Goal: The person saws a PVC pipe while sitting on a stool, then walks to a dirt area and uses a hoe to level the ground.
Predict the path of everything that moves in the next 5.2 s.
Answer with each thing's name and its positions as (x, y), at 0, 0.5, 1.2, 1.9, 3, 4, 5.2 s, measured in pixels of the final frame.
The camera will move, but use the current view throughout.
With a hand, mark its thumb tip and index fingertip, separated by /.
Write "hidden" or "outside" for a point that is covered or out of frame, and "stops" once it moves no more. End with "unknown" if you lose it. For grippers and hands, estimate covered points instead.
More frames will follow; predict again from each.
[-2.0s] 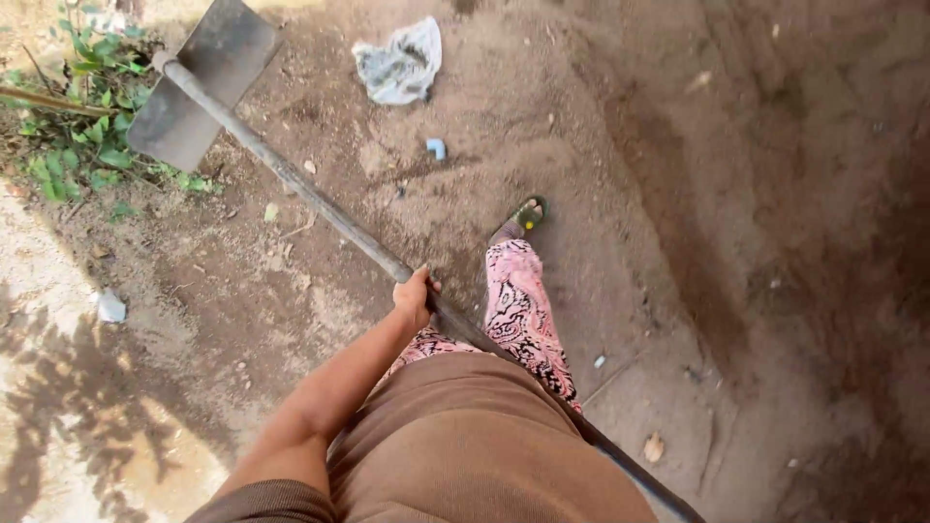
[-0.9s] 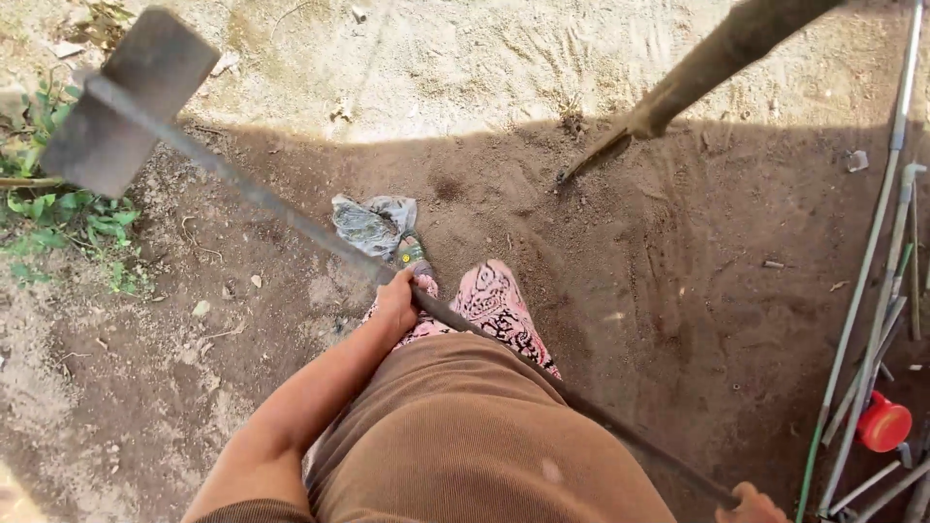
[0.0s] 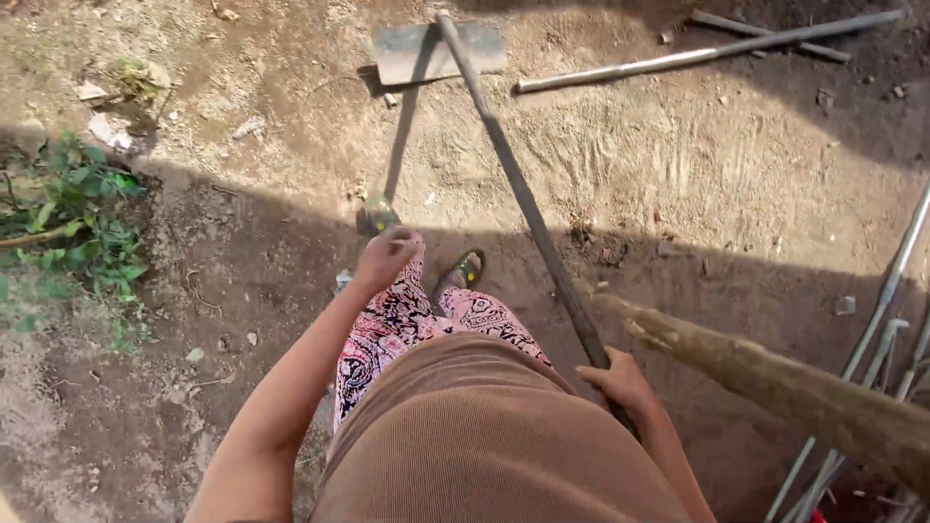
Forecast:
long wooden-handled hoe: (511, 171) (456, 76) outside outside outside outside outside
left hand: (417, 254)/(414, 244) (161, 190)/(165, 198) outside outside outside outside outside
right hand: (575, 374)/(589, 378) (488, 211)/(499, 220) outside outside outside outside outside

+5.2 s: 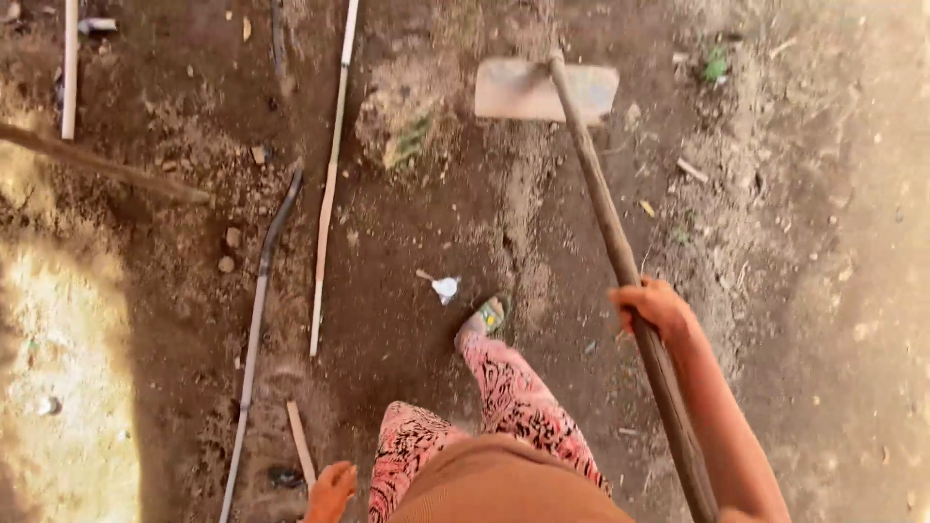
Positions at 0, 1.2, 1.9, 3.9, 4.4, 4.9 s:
long wooden-handled hoe: (613, 240) (562, 155) (559, 161) (521, 186) (499, 185) (502, 255)
crumpled white plastic scrap: (445, 289) (449, 271) (451, 286) (371, 136) stops
left hand: (354, 460)/(349, 461) (446, 270)/(430, 259) (441, 287)/(438, 282) (529, 259)/(521, 262) (505, 218)/(496, 215) (524, 269)/(505, 261)
right hand: (613, 297)/(621, 306) (521, 245)/(526, 248) (513, 244)/(519, 244) unknown

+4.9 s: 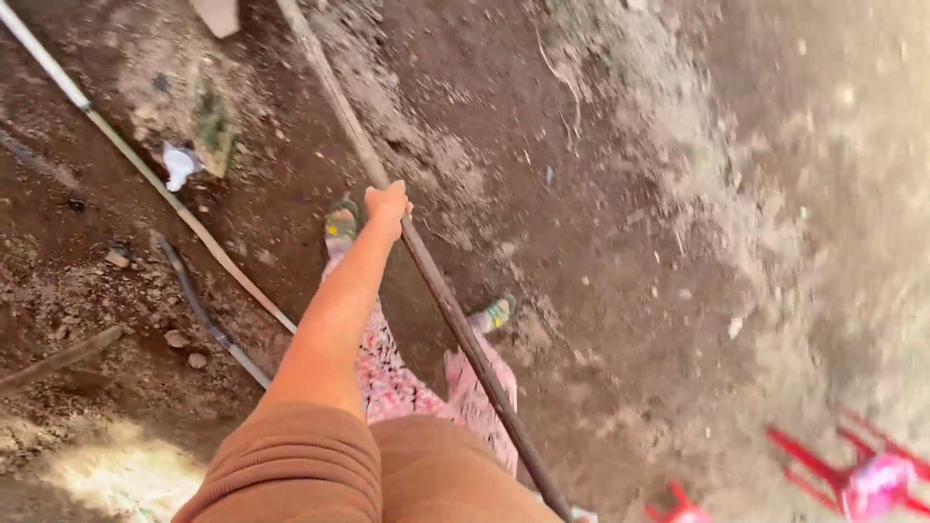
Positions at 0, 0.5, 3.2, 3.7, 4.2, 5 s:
long wooden-handled hoe: (378, 177) (498, 288) (542, 380) (638, 493) (609, 465) (663, 515)
left hand: (393, 184)/(374, 189) (558, 349)/(545, 349) (558, 377)/(540, 383) outside/(655, 517) (636, 489)/(620, 483) (670, 496)/(657, 495)
right hand: (644, 495)/(672, 469) (677, 506)/(688, 489) unknown

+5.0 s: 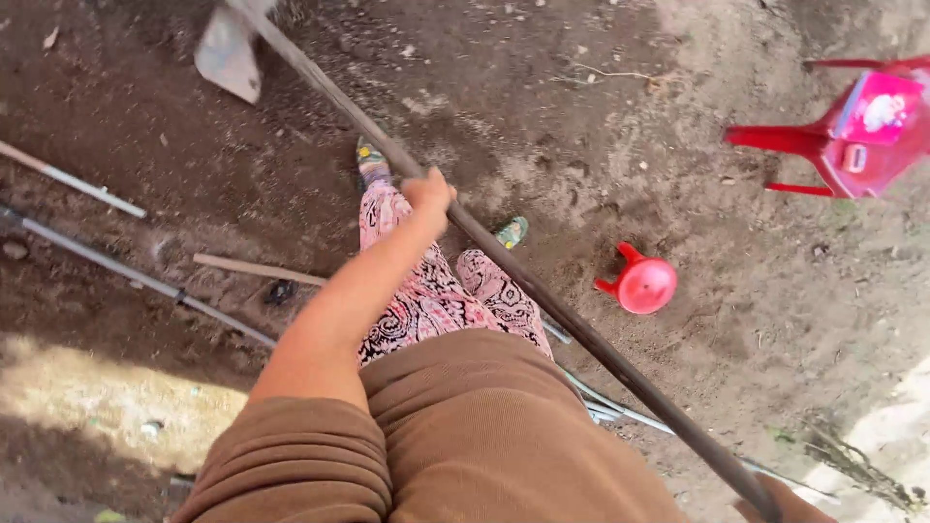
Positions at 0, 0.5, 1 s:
long wooden-handled hoe: (443, 203) (556, 258) (433, 223)
left hand: (434, 169)/(431, 181) (606, 274)/(577, 279) (460, 233)/(456, 235)

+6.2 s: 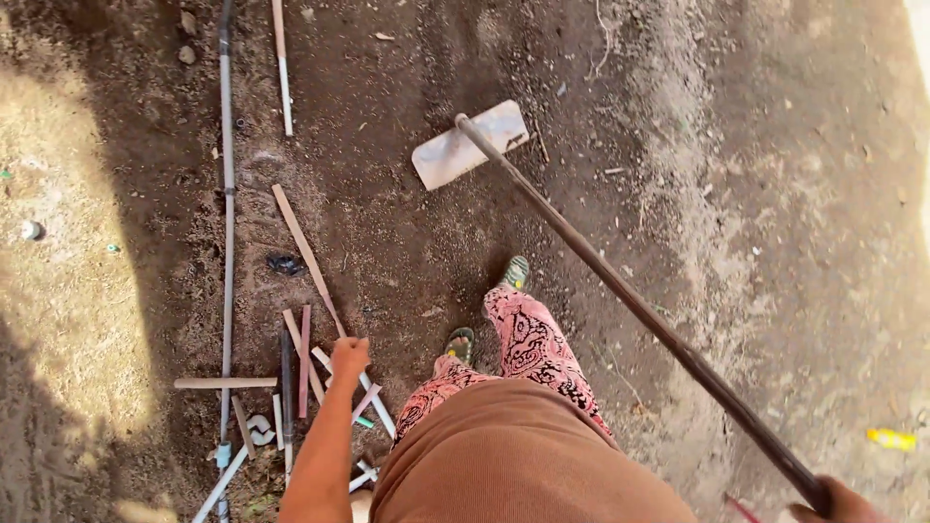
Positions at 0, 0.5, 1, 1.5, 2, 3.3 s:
long wooden-handled hoe: (603, 272) (561, 213) (545, 157) (530, 108) outside outside
left hand: (364, 342)/(362, 355) (420, 239)/(412, 243) (380, 265)/(377, 274) (270, 126)/(275, 136) (328, 41)/(313, 44) outside
right hand: (792, 507)/(806, 493) (653, 332)/(659, 329) unknown

